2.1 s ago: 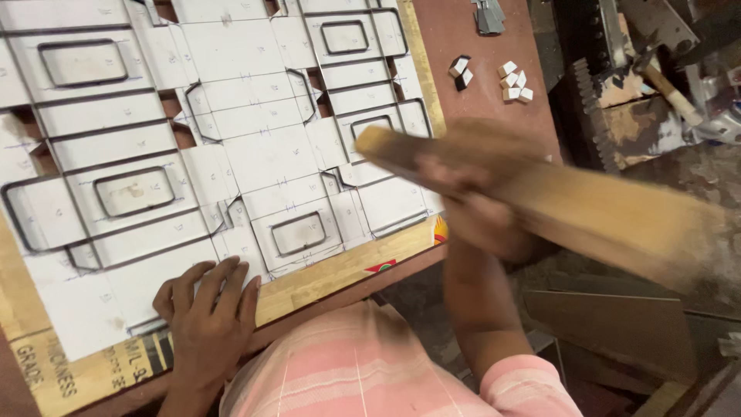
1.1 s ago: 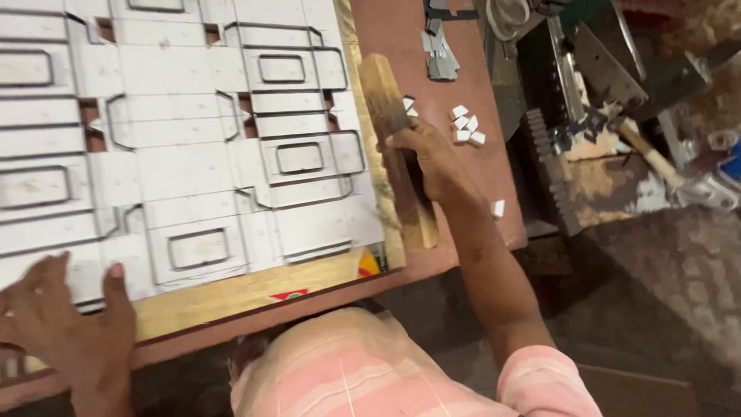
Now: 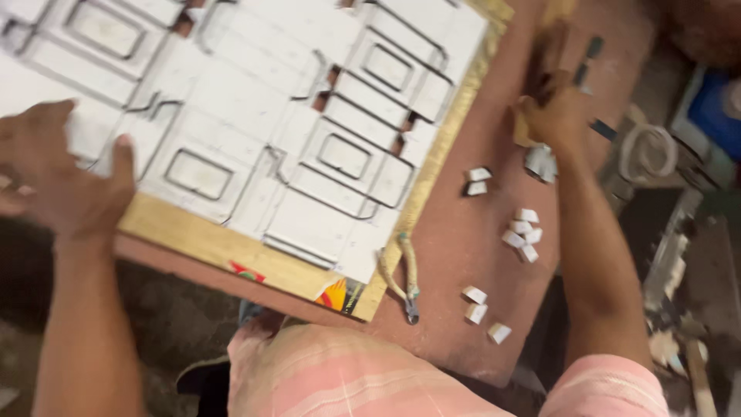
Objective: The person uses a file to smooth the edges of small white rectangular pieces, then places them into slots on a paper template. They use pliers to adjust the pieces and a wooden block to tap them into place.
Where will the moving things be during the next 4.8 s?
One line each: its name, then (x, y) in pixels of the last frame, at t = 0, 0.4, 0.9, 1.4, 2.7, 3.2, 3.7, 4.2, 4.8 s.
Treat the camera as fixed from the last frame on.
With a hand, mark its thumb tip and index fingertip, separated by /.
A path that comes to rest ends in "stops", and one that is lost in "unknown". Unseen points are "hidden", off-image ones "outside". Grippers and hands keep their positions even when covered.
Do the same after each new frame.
long wooden block: (542, 72) (531, 94) (531, 94) (531, 94) (531, 94) (531, 94) (538, 75) (537, 145) (522, 171)
long flat dark steel strip (file): (580, 190) (580, 190) (580, 190) (580, 190) (416, 284) (275, 111) (319, 109) (304, 121) (332, 112)
left hand: (109, 162)/(74, 129) (146, 159)/(125, 151) (264, 196)/(261, 174) (337, 285)/(339, 262) (429, 391)/(447, 297) (264, 184)/(303, 157) (322, 127)/(324, 145) (318, 137)/(326, 156) (338, 134)/(336, 153)
right hand: (521, 98)/(545, 81) (489, 208)/(498, 201) (443, 335)/(453, 334) (601, 314)/(601, 307) (425, 315)/(418, 313) (482, 177)/(511, 160) (517, 90)/(539, 97) (518, 234)/(532, 197) (424, 294)/(454, 221)

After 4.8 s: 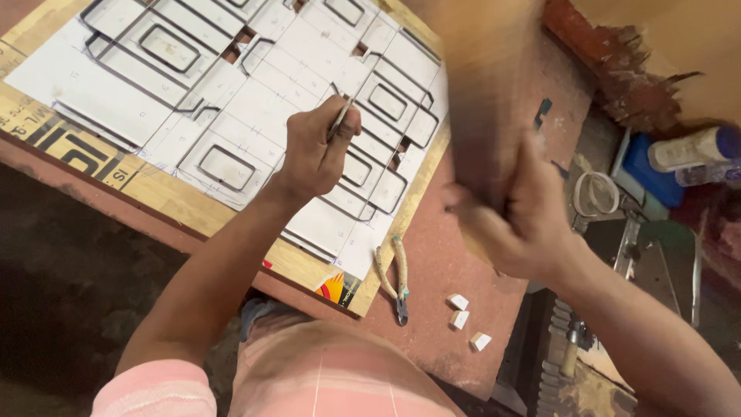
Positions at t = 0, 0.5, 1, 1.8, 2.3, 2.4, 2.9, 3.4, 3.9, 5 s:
long wooden block: (491, 122) (398, 133) (510, 204) (493, 106) stops
pliers with cream handles: (395, 280) (395, 280) (395, 280) (395, 280) (395, 280) (395, 280) (395, 280) (395, 280) (430, 287) (372, 297)
long flat dark steel strip (file): (342, 117) (326, 127) (322, 125) (277, 128) (451, 270) (453, 268) (470, 120) (461, 138) stops
left hand: (352, 112)/(348, 131) (347, 114)/(351, 123) (343, 117)/(343, 133) (292, 106)/(299, 125) (396, 249)/(400, 222) (332, 235)/(338, 214) (265, 224)/(258, 202) (264, 224)/(270, 206) (303, 217)/(312, 203) (384, 303)/(386, 290)
right hand: (422, 190)/(444, 149) (426, 217)/(454, 193) (504, 237)/(490, 220) (445, 148)/(448, 129) (427, 285)/(425, 275) (442, 274)/(437, 263) (458, 151)/(471, 141) (385, 294)/(404, 247) (410, 285)/(434, 258) (385, 311)/(388, 293)

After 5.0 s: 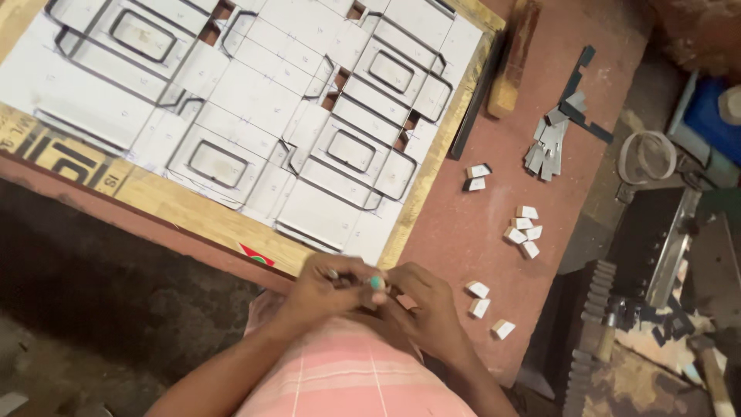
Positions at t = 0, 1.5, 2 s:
long wooden block: (515, 58) (524, 59) (497, 148)
pliers with cream handles: (365, 286) (301, 122) (300, 118)
left hand: (376, 293)/(379, 279) (326, 136)/(327, 118) (324, 131)/(327, 115)
right hand: (378, 300)/(381, 282) (510, 78)/(513, 86) (474, 187)/(471, 171)

